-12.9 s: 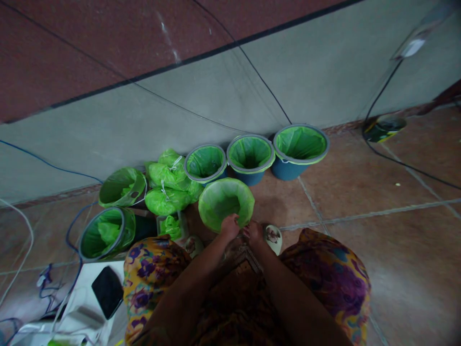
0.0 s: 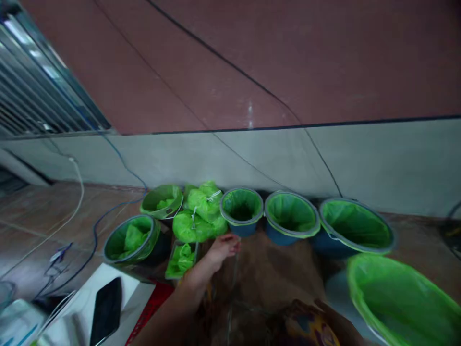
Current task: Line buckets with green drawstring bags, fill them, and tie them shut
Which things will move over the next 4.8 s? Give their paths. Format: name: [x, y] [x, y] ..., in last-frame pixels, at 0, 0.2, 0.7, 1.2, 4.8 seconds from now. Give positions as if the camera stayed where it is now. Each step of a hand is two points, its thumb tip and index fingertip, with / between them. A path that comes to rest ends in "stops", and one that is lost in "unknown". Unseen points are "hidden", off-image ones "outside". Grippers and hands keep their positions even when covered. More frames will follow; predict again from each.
black bucket: [164, 208] [164, 208] [164, 208] [164, 207] [230, 274]
green drawstring bag: [161, 201] [161, 201] [161, 201] [162, 201] [233, 255]
left hand: [239, 241]/[238, 239] [194, 241]/[195, 239] [141, 216]/[143, 216] [146, 210]/[145, 210] [205, 234]/[209, 233]
right hand: [316, 299]/[309, 296] [278, 266]/[274, 266] [176, 208]/[177, 212] [172, 207]/[171, 207] unknown

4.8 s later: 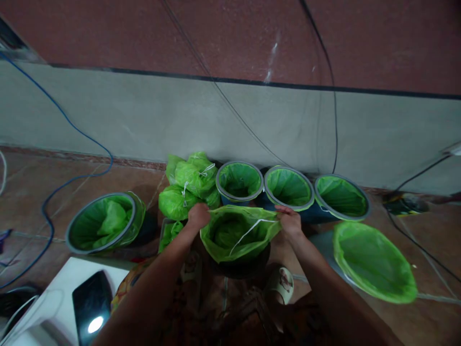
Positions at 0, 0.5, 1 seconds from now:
left hand: [205, 214]/[210, 213] [211, 212]/[202, 202] [204, 223]/[204, 223]

